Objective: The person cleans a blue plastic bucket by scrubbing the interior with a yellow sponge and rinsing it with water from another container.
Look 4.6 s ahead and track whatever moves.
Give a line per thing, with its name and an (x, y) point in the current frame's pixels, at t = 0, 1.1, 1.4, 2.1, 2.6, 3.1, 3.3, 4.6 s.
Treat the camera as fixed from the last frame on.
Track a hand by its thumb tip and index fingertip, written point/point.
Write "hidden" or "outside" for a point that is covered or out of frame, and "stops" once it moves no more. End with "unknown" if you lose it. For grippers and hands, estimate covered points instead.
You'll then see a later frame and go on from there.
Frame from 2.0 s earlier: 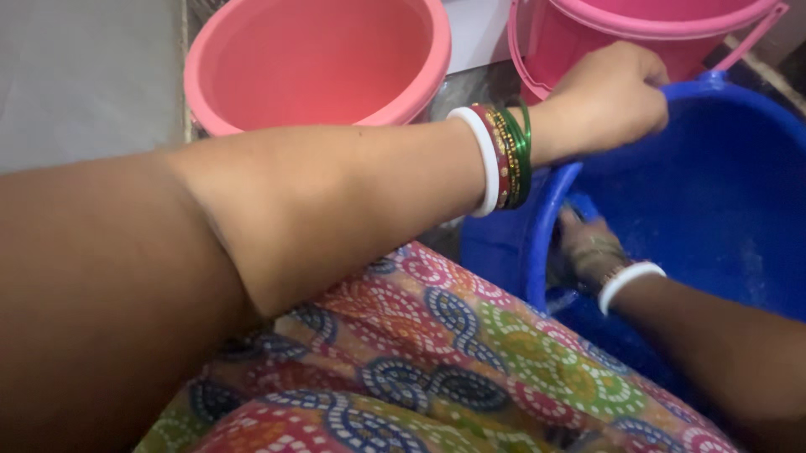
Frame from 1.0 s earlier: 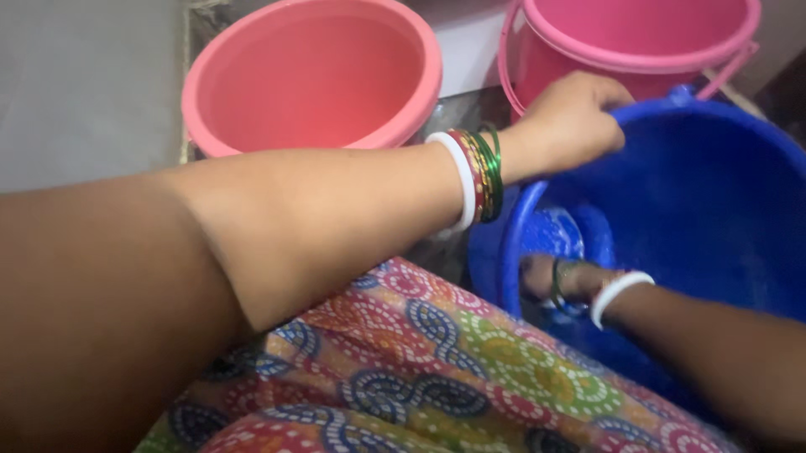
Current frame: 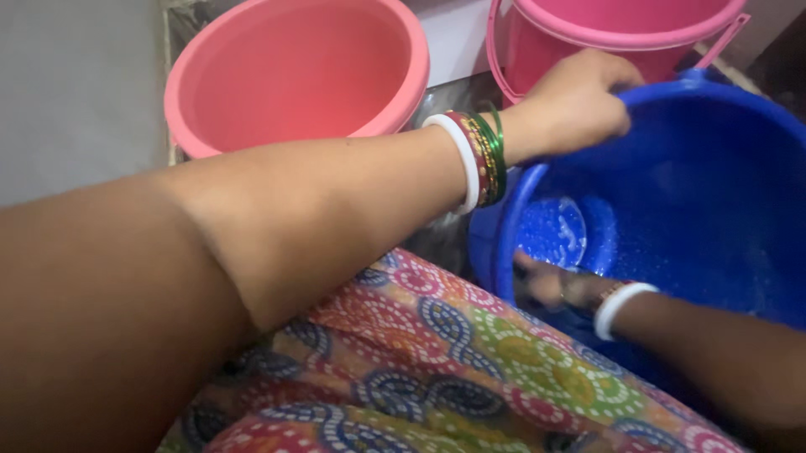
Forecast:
blue plastic bucket: (655, 226) (654, 221) (661, 221) (662, 234) (663, 237) (687, 215) (631, 216) (623, 218)
yellow and black scrubber: (523, 287) (563, 262) (566, 266) (573, 277) (563, 290) hidden hidden (535, 274)
left hand: (627, 128)/(649, 100) (619, 128)/(630, 102) (620, 130)/(636, 106) (650, 147)/(675, 130) (643, 146)/(667, 124) (620, 168)/(610, 145) (623, 127)/(635, 109) (618, 122)/(647, 99)
right hand: (506, 278)/(506, 253) (545, 271)/(564, 252) (523, 252)/(528, 235) (553, 300)/(547, 275) (516, 256)/(509, 243) (549, 279)/(541, 268) (519, 266)/(511, 258) (530, 288)/(522, 268)

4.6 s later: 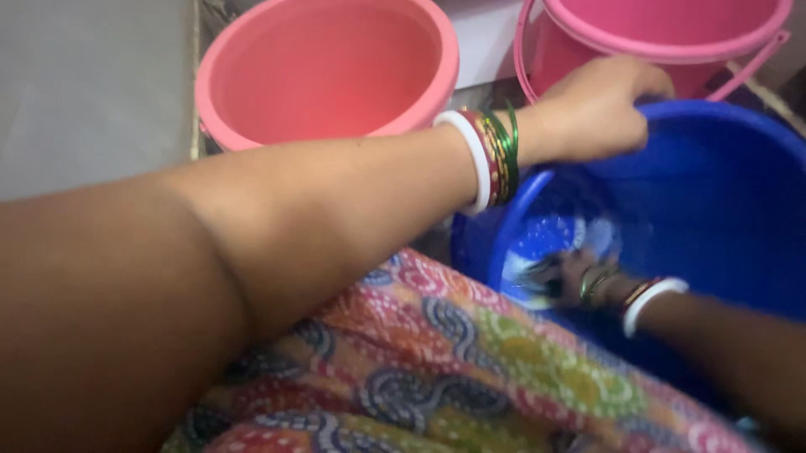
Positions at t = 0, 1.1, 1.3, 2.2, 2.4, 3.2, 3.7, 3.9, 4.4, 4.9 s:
blue plastic bucket: (642, 233) (651, 233) (645, 234) (655, 227) (665, 229) (649, 241) (651, 246) (645, 233) (643, 219) (633, 214)
yellow and black scrubber: (542, 279) (549, 188) (511, 286) hidden hidden hidden hidden (526, 280) (526, 230) (523, 265)
left hand: (639, 129)/(673, 104) (630, 131)/(662, 101) (633, 134)/(663, 105) (638, 131)/(670, 101) (638, 125)/(667, 96) (650, 141)/(675, 122) (673, 147)/(709, 120) (646, 141)/(683, 123) (628, 112)/(651, 95) (614, 95)/(648, 67)
right hand: (536, 294)/(528, 272) (491, 278)/(487, 261) (500, 286)/(495, 272) (503, 261)/(501, 257) (500, 276)/(501, 271) (506, 274)/(500, 264) (481, 233)/(476, 224) (519, 258)/(523, 245) (506, 233)/(498, 243) (488, 230)/(482, 210)

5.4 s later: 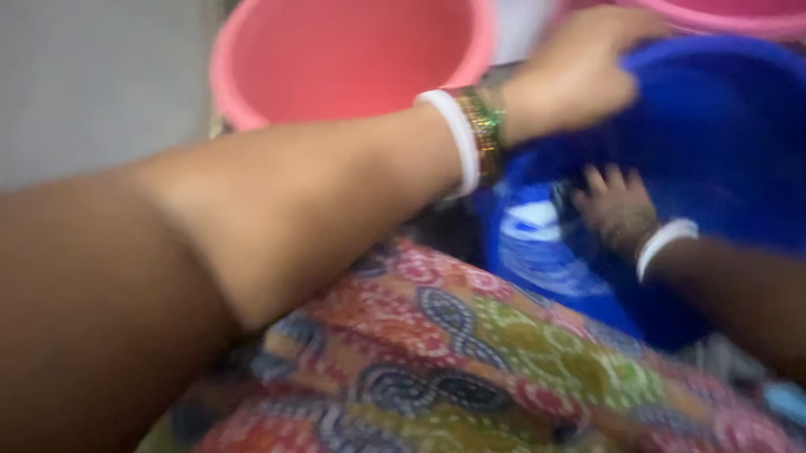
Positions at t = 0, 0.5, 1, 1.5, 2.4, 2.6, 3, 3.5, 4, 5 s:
blue plastic bucket: (655, 182) (632, 175) (612, 140) (634, 160) (626, 150) (626, 133) (637, 175) (635, 166) (670, 204) (595, 133)
yellow and black scrubber: (573, 208) (587, 257) (578, 229) (594, 234) (633, 232) (601, 213) (557, 241) (625, 226) (538, 244) (604, 223)
left hand: (642, 69)/(682, 34) (607, 66)/(638, 39) (588, 38)/(605, 21) (608, 56)/(621, 42) (592, 38)/(616, 14) (620, 34)/(655, 7) (621, 60)/(653, 42) (627, 33)/(644, 25) (676, 52)/(700, 37) (577, 23)/(599, 3)
right hand: (575, 218)/(569, 199) (585, 269)/(575, 244) (572, 224)/(565, 219) (600, 237)/(596, 233) (619, 242)/(607, 231) (596, 229)/(585, 214) (545, 241)/(550, 224) (619, 236)/(620, 217) (538, 250)/(543, 221) (590, 251)/(590, 210)

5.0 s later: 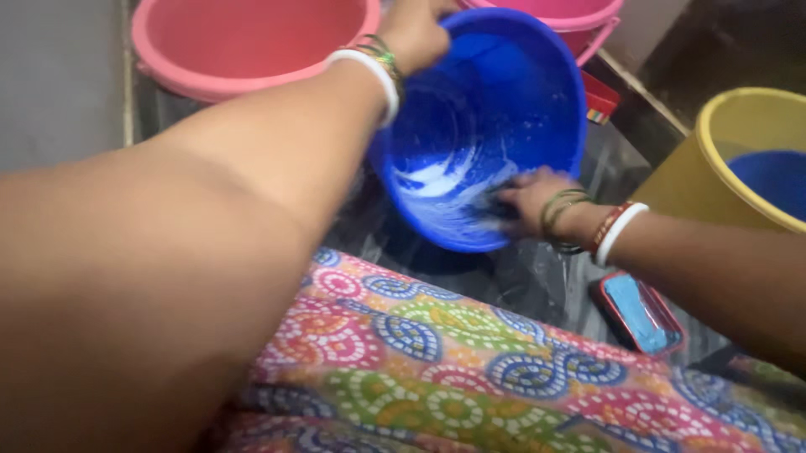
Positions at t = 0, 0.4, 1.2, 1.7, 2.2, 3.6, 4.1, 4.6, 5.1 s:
blue plastic bucket: (481, 130) (494, 121) (519, 184) (485, 156) (493, 147) (507, 157) (496, 143) (497, 149) (508, 146)
yellow and black scrubber: (501, 208) (443, 193) (508, 224) (491, 209) (428, 223) (483, 238) (470, 227) (438, 199) (437, 164)
left hand: (449, 34)/(465, 17) (465, 36)/(476, 20) (509, 124)/(536, 87) (426, 115)/(382, 82) (478, 63)/(455, 51) (486, 75)/(495, 66) (469, 59)/(483, 49) (465, 70)/(484, 52) (476, 75)/(493, 58)
right hand: (493, 234)/(489, 198) (448, 202)/(451, 185) (494, 228)/(505, 210) (477, 216)/(490, 202) (420, 194)/(424, 199) (478, 227)/(476, 217) (469, 220)/(469, 221) (440, 204)/(436, 190) (432, 182)/(426, 186)

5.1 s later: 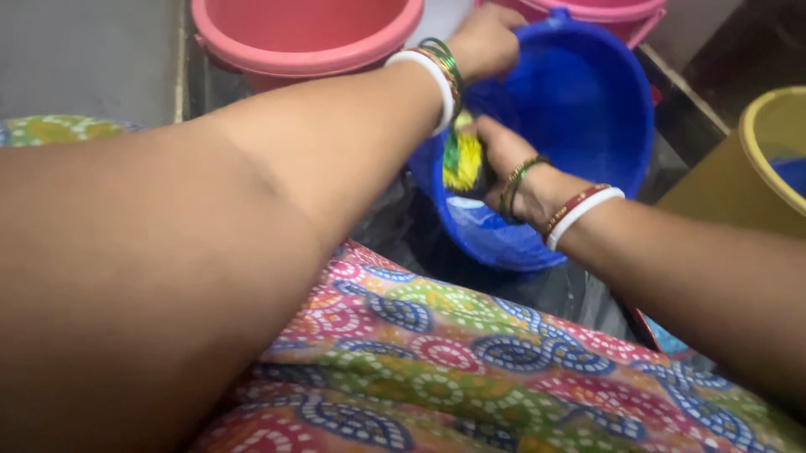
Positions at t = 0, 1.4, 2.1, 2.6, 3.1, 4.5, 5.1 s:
blue plastic bucket: (539, 142) (509, 129) (509, 135) (524, 143) (530, 153) (523, 146) (508, 158)
yellow and black scrubber: (463, 157) (469, 212) (524, 205) (514, 213) (470, 228) (451, 219) (525, 179)
left hand: (511, 66)/(530, 49) (466, 44)/(480, 40) (463, 54)/(474, 47) (482, 52)/(497, 44) (506, 60)/(522, 52) (486, 66)/(494, 55) (458, 94)/(457, 32)
right hand: (457, 175)/(450, 179) (467, 214)/(461, 194) (478, 221)/(472, 202) (477, 233)/(471, 210) (471, 222)/(476, 201) (451, 221)/(450, 195) (509, 184)/(524, 167)

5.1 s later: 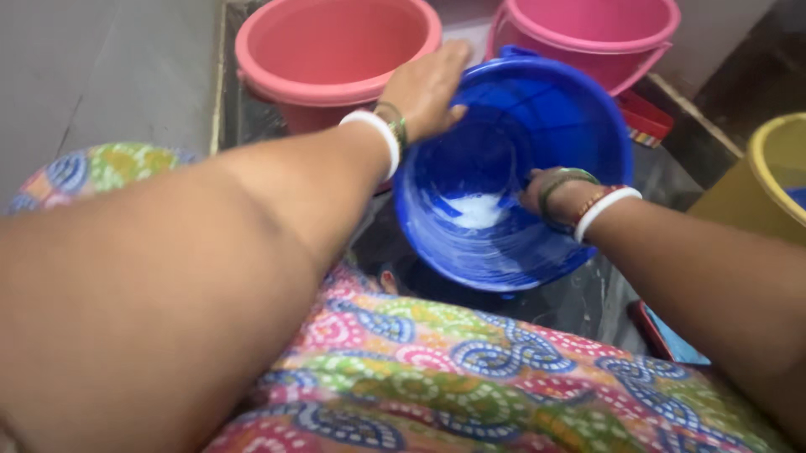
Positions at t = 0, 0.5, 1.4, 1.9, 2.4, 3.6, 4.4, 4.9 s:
blue plastic bucket: (511, 171) (507, 111) (501, 180) (527, 150) (563, 184) (573, 201) (544, 154) (532, 148)
yellow and black scrubber: (529, 191) (555, 134) (485, 250) (473, 223) (491, 255) (482, 235) (519, 222) (503, 218)
left hand: (461, 110)/(458, 51) (420, 98)/(388, 69) (480, 94)/(476, 85) (500, 76)/(493, 70) (524, 88)/(508, 84) (561, 84)/(562, 78) (512, 56)/(508, 53) (499, 51)/(503, 44)
right hand: (513, 197)/(528, 179) (551, 144)/(565, 119) (483, 262)/(479, 238) (472, 221)/(476, 203) (463, 242)/(472, 234) (452, 212)/(452, 229) (517, 226)/(517, 222) (500, 208)/(497, 213)

